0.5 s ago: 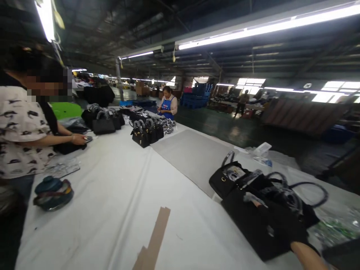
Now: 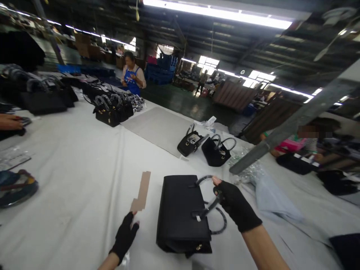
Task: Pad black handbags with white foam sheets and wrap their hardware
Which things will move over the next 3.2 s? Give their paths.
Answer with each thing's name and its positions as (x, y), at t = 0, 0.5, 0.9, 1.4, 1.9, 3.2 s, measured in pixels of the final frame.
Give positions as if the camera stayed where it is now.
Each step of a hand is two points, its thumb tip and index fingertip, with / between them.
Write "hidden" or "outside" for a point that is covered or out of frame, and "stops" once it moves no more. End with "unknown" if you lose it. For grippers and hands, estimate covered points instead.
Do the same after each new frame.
black handbag with wrapped handles: (183, 214) (156, 265) (161, 250) (161, 228) (160, 233) (158, 238)
left hand: (133, 224)/(135, 214) (150, 253)/(154, 229) (149, 245)/(146, 233) (149, 210)/(150, 206) (140, 205)/(140, 205) (134, 265)/(132, 254)
right hand: (212, 183)/(210, 187) (175, 222)/(168, 228) outside/(195, 265) (180, 244)/(176, 237) (172, 253)/(172, 243) outside

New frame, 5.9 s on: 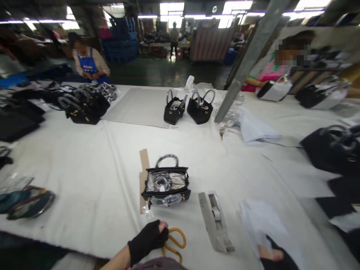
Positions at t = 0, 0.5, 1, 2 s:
white foam sheet: hidden (159, 230) (144, 236) (148, 226)
left hand: (163, 223)/(164, 229) (153, 218)/(156, 220) (134, 220)/(141, 222) (136, 211)/(137, 213)

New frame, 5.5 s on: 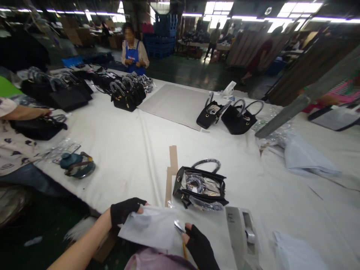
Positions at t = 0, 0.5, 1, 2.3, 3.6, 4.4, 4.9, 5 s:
white foam sheet: (153, 228) (160, 240) (175, 242) (168, 221) (166, 225) (184, 224) (187, 224) (187, 224)
left hand: (142, 213)/(150, 209) (149, 224)/(160, 218) (157, 218)/(162, 209) (166, 197)/(168, 205) (168, 207)/(166, 207) (189, 208)/(191, 209) (190, 210)/(190, 210) (190, 210)/(190, 210)
right hand: (185, 233)/(186, 224) (186, 224)/(177, 224) (193, 230)/(197, 241) unknown

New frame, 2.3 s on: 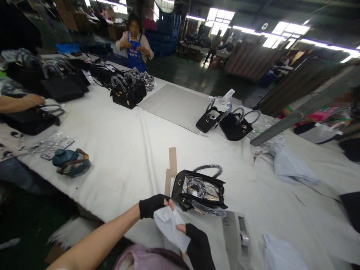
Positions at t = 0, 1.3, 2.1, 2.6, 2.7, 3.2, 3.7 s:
white foam sheet: (172, 227) (166, 229) (186, 230) (190, 230) (190, 230) (190, 227) (185, 228)
left hand: (171, 203)/(171, 210) (169, 211)/(166, 211) (192, 213)/(192, 214) (194, 216)/(193, 215) (194, 216)/(192, 215) (193, 211)/(190, 218) (191, 214)/(188, 215)

